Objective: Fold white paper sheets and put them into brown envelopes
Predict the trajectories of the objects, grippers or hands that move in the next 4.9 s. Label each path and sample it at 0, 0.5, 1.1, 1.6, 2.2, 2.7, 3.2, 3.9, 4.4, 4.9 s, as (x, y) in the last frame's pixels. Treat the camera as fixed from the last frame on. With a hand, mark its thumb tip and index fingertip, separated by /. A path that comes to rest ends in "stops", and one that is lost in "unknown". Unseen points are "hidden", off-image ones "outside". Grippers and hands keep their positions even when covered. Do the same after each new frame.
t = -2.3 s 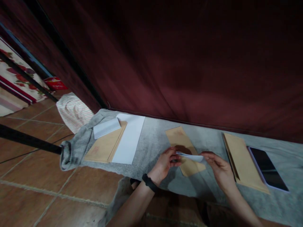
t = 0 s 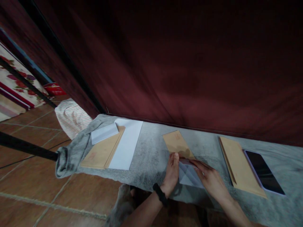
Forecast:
white paper sheet: (188, 173) (192, 172) (185, 159) (184, 163) (185, 171) (181, 169) (189, 152) (191, 160) (190, 160) (191, 164)
left hand: (177, 154)/(182, 157) (182, 162)/(181, 163) (176, 157)/(174, 153) (176, 158)/(175, 154) (177, 161)/(176, 153) (177, 160)/(174, 150) unknown
right hand: (195, 169)/(188, 161) (206, 159)/(203, 154) (202, 158)/(198, 161) (201, 158)/(195, 158) (204, 166)/(198, 157) (205, 165)/(198, 160) (205, 165)/(202, 168) (205, 164)/(198, 170) (202, 163)/(197, 165) (193, 161)/(190, 163)

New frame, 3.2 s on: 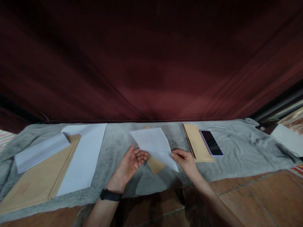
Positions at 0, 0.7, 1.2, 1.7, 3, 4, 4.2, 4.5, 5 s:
white paper sheet: (155, 146) (159, 153) (158, 154) (158, 157) (153, 158) (156, 155) (157, 155) (158, 156) (155, 164)
right hand: (170, 155)/(168, 157) (169, 154)/(165, 161) (167, 153)/(164, 156) (159, 154)/(157, 157) (175, 141)/(174, 143) (164, 147)/(160, 142) stops

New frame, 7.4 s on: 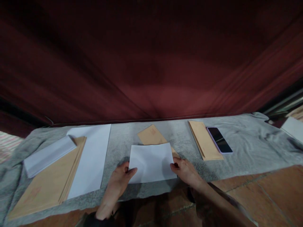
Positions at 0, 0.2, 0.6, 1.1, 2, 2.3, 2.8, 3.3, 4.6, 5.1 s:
white paper sheet: (151, 163) (151, 163) (151, 164) (155, 162) (154, 160) (154, 161) (155, 161) (154, 163) (153, 161) (163, 152)
right hand: (173, 165)/(172, 168) (173, 166)/(173, 166) (169, 163)/(169, 153) (147, 182)/(145, 167) (152, 179)/(148, 165) (152, 179)/(150, 165) (157, 179)/(156, 165) (166, 183)/(168, 165) (172, 176)/(162, 169) (177, 157)/(172, 154)

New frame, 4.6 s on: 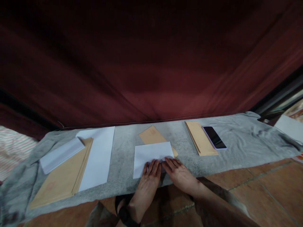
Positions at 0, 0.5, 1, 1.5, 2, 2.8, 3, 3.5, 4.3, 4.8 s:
white paper sheet: (153, 158) (162, 148) (154, 159) (153, 161) (152, 151) stops
left hand: (152, 176)/(162, 166) (134, 156)/(113, 147) unknown
right hand: (171, 171)/(162, 164) (175, 152)/(170, 149) (169, 160)/(165, 161) (170, 165)/(162, 159) (163, 157)/(162, 158) (165, 153)/(165, 145) (164, 153)/(163, 146) (154, 165)/(154, 151) (156, 170)/(153, 156) (162, 170)/(161, 153)

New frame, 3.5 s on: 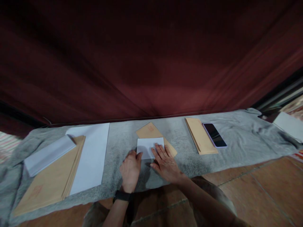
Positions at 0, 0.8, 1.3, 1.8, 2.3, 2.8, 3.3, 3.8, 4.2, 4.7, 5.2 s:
white paper sheet: (150, 148) (150, 148) (151, 148) (154, 148) (164, 174) (164, 169) (162, 155) (179, 149) (184, 169) (189, 169) (191, 170)
brown envelope with red stamp: (152, 133) (152, 133) (152, 133) (152, 133) (152, 133) (152, 133) (152, 133) (152, 133) (152, 133) (157, 147) (159, 147)
left hand: (139, 154)/(136, 157) (142, 156)/(135, 157) (140, 156)/(136, 158) (144, 151)/(144, 146) (155, 158)/(157, 156) (154, 154)/(151, 159) (151, 152)/(149, 153) (155, 153)/(152, 145) (159, 160)/(157, 149) (160, 162)/(161, 154) (161, 163)/(162, 160)
right hand: (152, 165)/(152, 150) (153, 169)/(150, 156) (160, 170)/(160, 152) (167, 155)/(160, 148) (167, 153)/(168, 161) (170, 150)/(167, 154) (171, 153)/(169, 154) (185, 158)/(184, 159) (193, 175)/(194, 180) (192, 175)/(189, 180) (192, 178)/(184, 181)

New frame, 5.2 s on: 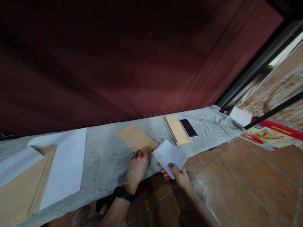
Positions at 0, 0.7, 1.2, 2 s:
white paper sheet: (169, 158) (163, 161) (159, 163) (159, 163)
left hand: (144, 158)/(145, 156) (143, 157)/(145, 157) (144, 158)/(145, 158) (142, 152)/(143, 152)

